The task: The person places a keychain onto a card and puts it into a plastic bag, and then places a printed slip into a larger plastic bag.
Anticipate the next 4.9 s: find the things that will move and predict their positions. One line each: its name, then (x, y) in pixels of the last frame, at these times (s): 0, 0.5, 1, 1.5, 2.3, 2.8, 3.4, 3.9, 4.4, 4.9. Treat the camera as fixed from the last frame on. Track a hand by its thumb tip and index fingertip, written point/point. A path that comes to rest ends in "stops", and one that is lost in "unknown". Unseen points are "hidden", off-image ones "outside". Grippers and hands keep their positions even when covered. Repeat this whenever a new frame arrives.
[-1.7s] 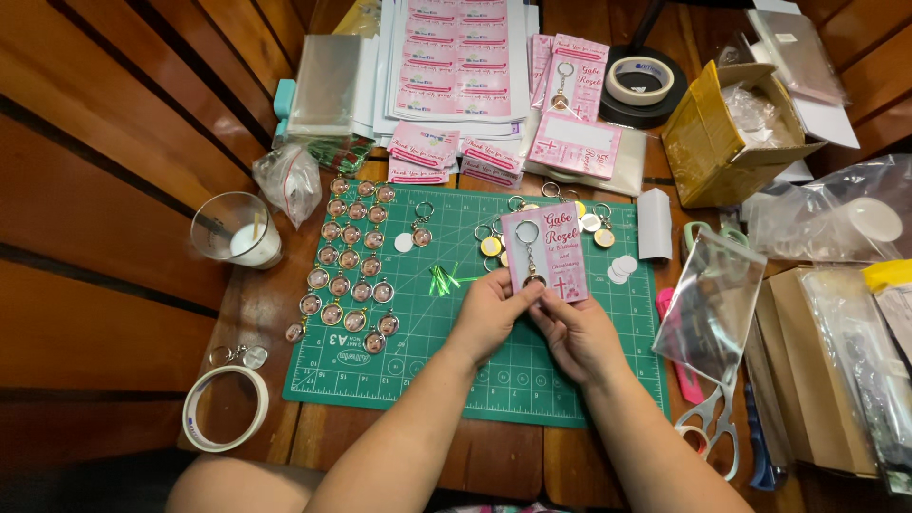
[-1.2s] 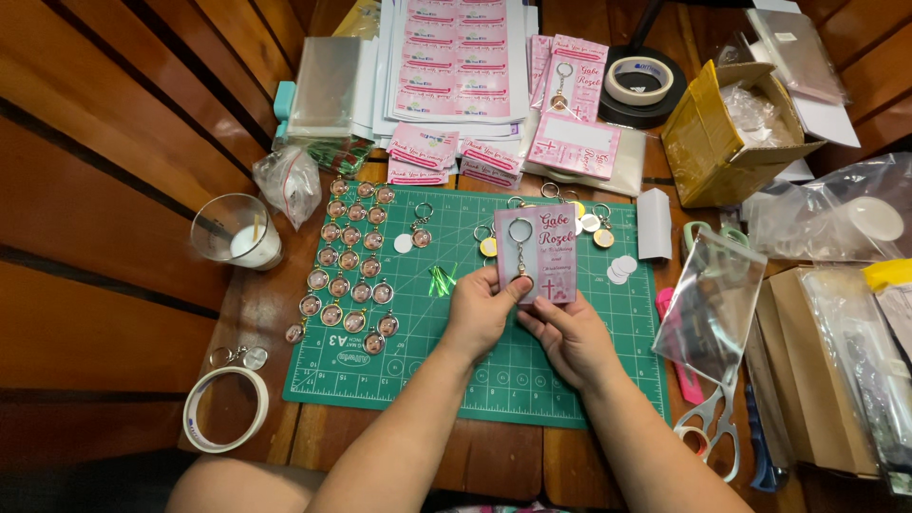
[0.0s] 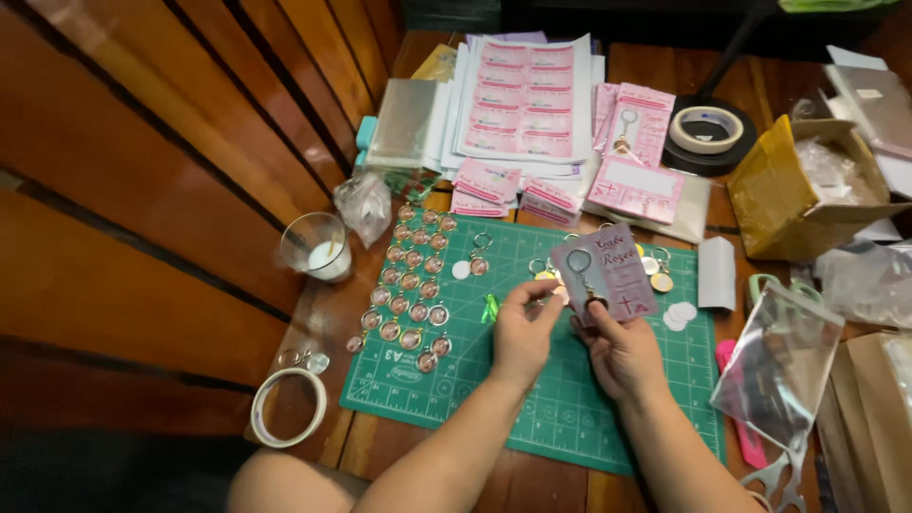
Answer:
pink card with keychain: (603, 275) (615, 270) (617, 271) (610, 270) (622, 273) (646, 266) (631, 278) (628, 300) (640, 301) (647, 306)
clear plastic sleeve: (778, 362) (801, 362) (798, 362) (801, 324) (613, 336) (569, 334) (567, 337) (558, 330) (557, 337) (559, 340)
left hand: (562, 299)/(558, 288) (799, 359)/(759, 341) (797, 318)/(781, 314) (790, 293)/(768, 260) (593, 261)/(600, 255) (566, 285)/(567, 291) (574, 285)/(570, 285) (571, 285)/(567, 287) (578, 290)/(575, 290) (583, 300)/(580, 297)
right hand: (592, 301)/(597, 283) (602, 295)/(614, 282) (605, 295)/(616, 282) (599, 296)/(614, 284) (604, 298)/(609, 296) (664, 287)/(679, 259) (658, 292)/(665, 255) (657, 312)/(657, 273) (670, 315)/(668, 275) (673, 318)/(665, 279)

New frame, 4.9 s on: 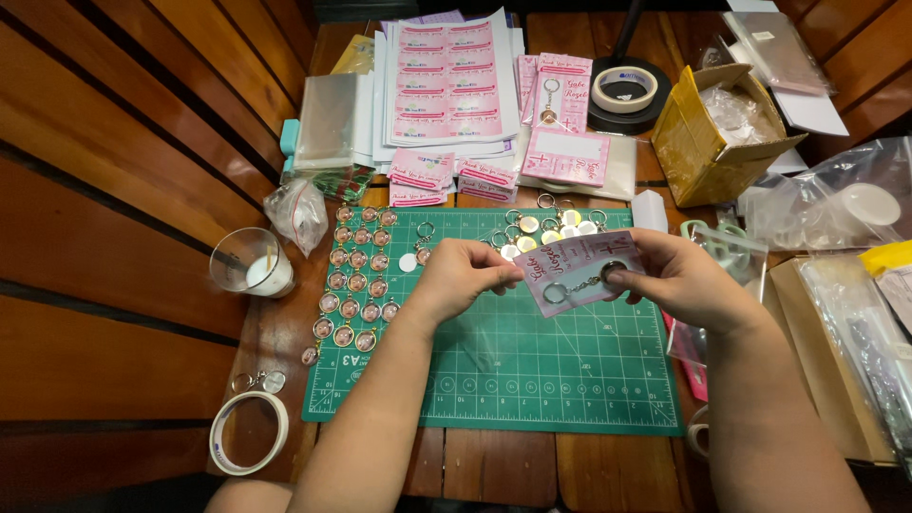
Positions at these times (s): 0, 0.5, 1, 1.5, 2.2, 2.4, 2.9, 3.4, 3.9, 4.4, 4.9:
pink card with keychain: (580, 272) (577, 279) (575, 279) (581, 266) (567, 291) (561, 302) (552, 300) (552, 310) (557, 306) (559, 305) (561, 313)
clear plastic sleeve: (500, 319) (511, 316) (527, 317) (548, 305) (556, 305) (556, 311) (551, 304) (551, 311) (555, 306) (559, 308) (561, 313)
left hand: (520, 276)/(516, 274) (533, 277)/(532, 265) (536, 269)/(543, 260) (551, 293)/(553, 280) (568, 275)/(560, 270) (569, 268)/(563, 263) (554, 230)/(547, 234) (556, 235)/(550, 239) (547, 233)/(567, 241) (537, 229)/(560, 232) (539, 232)/(562, 235)
right hand: (605, 279)/(593, 243) (602, 287)/(588, 250) (600, 287)/(586, 248) (608, 258)/(608, 215) (593, 266)/(593, 245) (588, 266)/(583, 259) (570, 272)/(569, 240) (575, 265)/(574, 259) (574, 262)/(577, 256) (580, 264)/(584, 255) (578, 263)/(586, 260)

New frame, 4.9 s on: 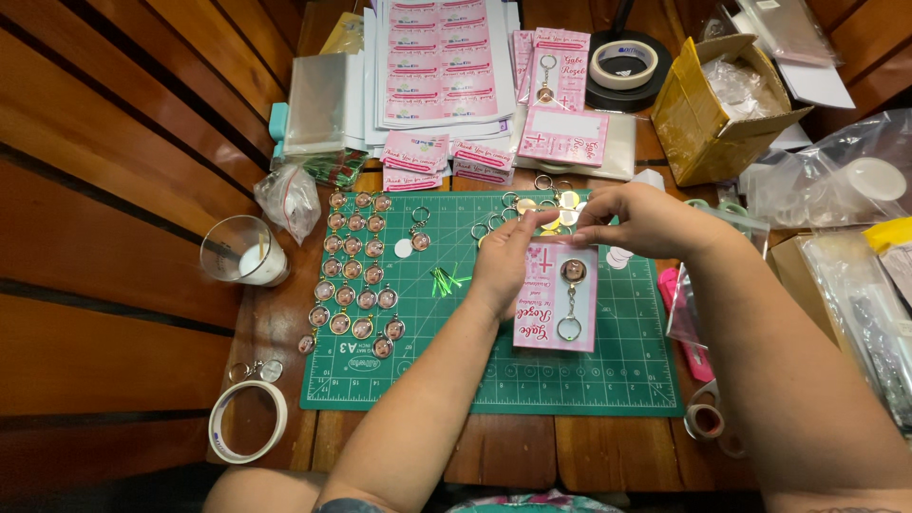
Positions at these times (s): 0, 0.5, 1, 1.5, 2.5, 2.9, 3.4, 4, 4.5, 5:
pink card with keychain: (556, 296) (556, 300) (556, 286) (521, 329) (534, 316) stops
clear plastic sleeve: (556, 296) (556, 298) (556, 289) (525, 320) (534, 310) stops
left hand: (533, 214)/(557, 217) (531, 214)/(555, 215) (534, 226)/(539, 209) (568, 256)/(563, 264) (518, 243)/(537, 236) (527, 246)/(541, 236) (520, 247)/(535, 237) (518, 246)/(534, 245) (510, 248)/(529, 235) (504, 243)/(522, 228)
right hand: (573, 245)/(581, 242) (577, 257)/(590, 248) (572, 232)/(578, 230) (558, 271)/(549, 232) (526, 238)/(525, 232) (529, 231)/(533, 226) (525, 238)/(528, 233) (522, 230)/(525, 228) (582, 200)/(576, 194) (619, 203)/(603, 179)

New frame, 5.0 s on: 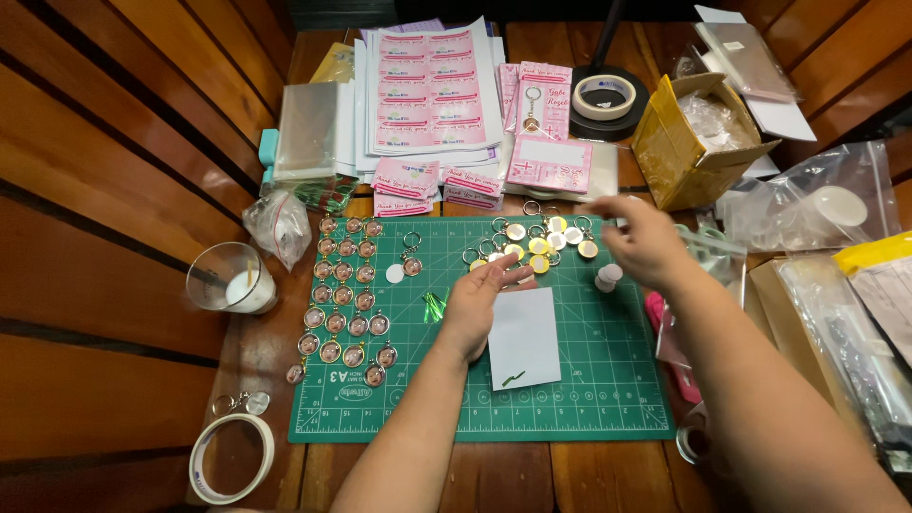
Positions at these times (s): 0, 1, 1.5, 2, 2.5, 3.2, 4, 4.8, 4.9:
right hand: (606, 228)/(590, 205) (558, 259)/(557, 256) (557, 254)/(550, 254) (628, 226)/(631, 219) (626, 259)/(620, 220) (630, 233)/(616, 224) (638, 242)/(668, 166) (541, 274)/(544, 271) (538, 276)/(538, 272)

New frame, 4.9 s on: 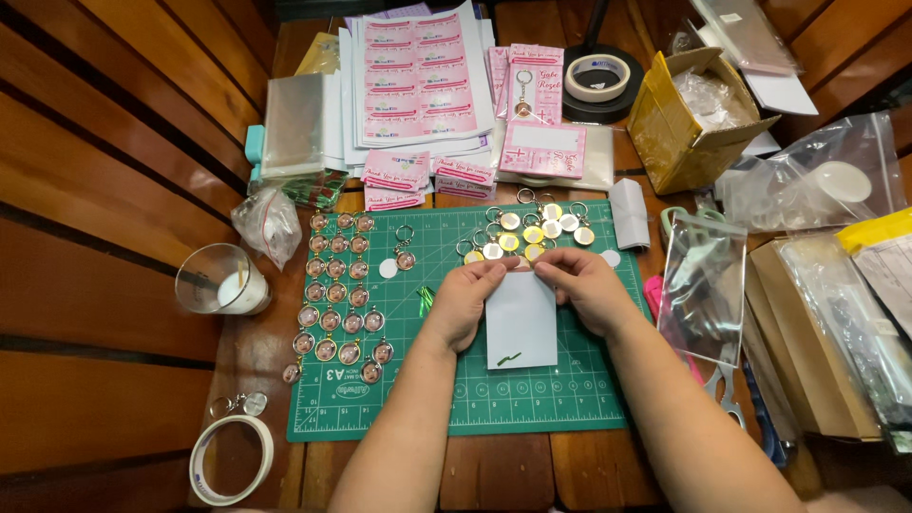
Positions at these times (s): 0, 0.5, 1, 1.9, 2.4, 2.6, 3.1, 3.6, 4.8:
pink card with keychain: (522, 319) (533, 323) (533, 321) (537, 335) (533, 336) (533, 334) (529, 312) (517, 304) (512, 299)
clear plastic sleeve: (522, 322) (533, 327) (533, 325) (537, 336) (533, 338) (533, 336) (529, 318) (518, 308) (513, 302)
left hand: (504, 268)/(515, 260) (500, 269)/(514, 263) (499, 270)/(511, 260) (492, 285)/(511, 283) (489, 281)/(506, 289) (508, 283)/(506, 291) (511, 295)/(509, 252) (505, 302)/(510, 254) (506, 299)/(507, 246)
right hand: (535, 267)/(535, 263) (541, 266)/(539, 257) (552, 269)/(547, 257) (561, 281)/(554, 276) (563, 281)/(552, 283) (557, 277)/(550, 279) (567, 286)/(548, 266) (550, 309)/(540, 263) (544, 287)/(543, 271)

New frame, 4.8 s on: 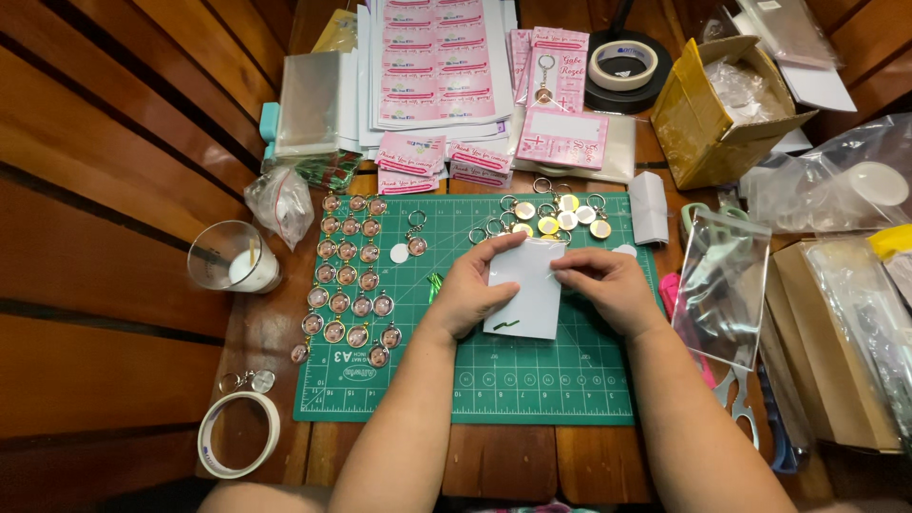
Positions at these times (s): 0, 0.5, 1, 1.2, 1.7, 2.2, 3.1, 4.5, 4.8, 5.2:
pink card with keychain: (524, 289) (532, 295) (529, 290) (532, 286) (542, 292) (538, 295) (535, 311) stops
clear plastic sleeve: (524, 292) (532, 295) (529, 287) (532, 283) (542, 289) (538, 292) (535, 308) stops
left hand: (518, 288)/(521, 234) (527, 298)/(533, 243) (527, 291)/(505, 212) (529, 283)/(515, 220) (523, 248)/(525, 234) (514, 246)/(516, 236) (499, 261)/(510, 255) (496, 269)/(506, 268) (492, 270)/(507, 269) (515, 262)/(510, 267)
right hand: (557, 279)/(557, 262) (568, 249)/(565, 244) (565, 261)/(564, 219) (563, 240)/(562, 230) (563, 238)/(564, 230) (562, 243)/(564, 233) (567, 264)/(562, 254) (574, 269)/(570, 267) (572, 267)/(570, 267) (561, 264)/(567, 266)

